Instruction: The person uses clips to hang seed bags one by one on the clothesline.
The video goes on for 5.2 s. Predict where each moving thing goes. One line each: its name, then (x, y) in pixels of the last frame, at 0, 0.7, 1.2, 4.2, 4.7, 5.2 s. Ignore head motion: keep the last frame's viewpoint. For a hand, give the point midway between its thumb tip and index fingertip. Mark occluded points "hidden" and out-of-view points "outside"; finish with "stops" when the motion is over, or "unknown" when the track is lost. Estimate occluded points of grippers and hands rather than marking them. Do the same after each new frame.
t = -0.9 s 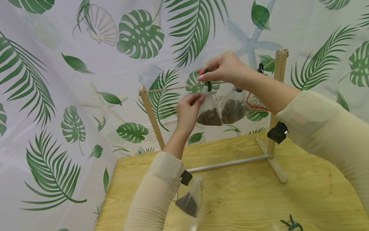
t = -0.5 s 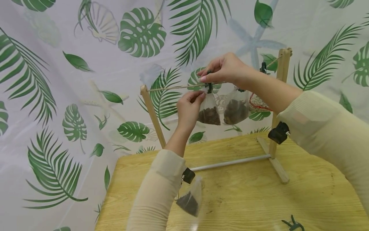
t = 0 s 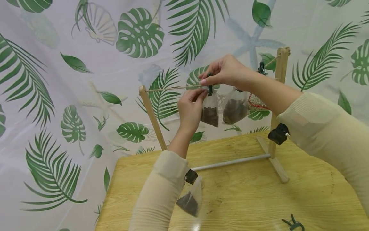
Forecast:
mesh bag of black seeds: (190, 200) (190, 200) (190, 200) (191, 202) (189, 202) (190, 192)
dark green clip: (294, 224) (294, 224) (294, 224) hidden (271, 193) (262, 180)
left hand: (211, 93) (209, 98) (207, 119) (202, 182) (199, 182) (198, 178)
right hand: (206, 87) (215, 90) (224, 114) unknown

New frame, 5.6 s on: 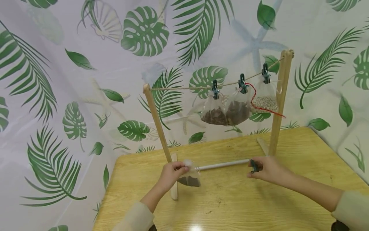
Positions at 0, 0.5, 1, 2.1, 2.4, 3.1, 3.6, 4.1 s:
mesh bag of black seeds: (190, 176) (185, 161) (186, 142) (188, 115) stops
dark green clip: (254, 167) (246, 149) (230, 121) (193, 80) (189, 78) (185, 88) (184, 85) (185, 88)
left hand: (195, 164) (190, 149) (188, 130) (188, 102) (188, 101) (187, 97) (187, 96) (187, 102)
right hand: (247, 168) (241, 153) (225, 129) (189, 82) (186, 80) (183, 88) (183, 91) (189, 78)

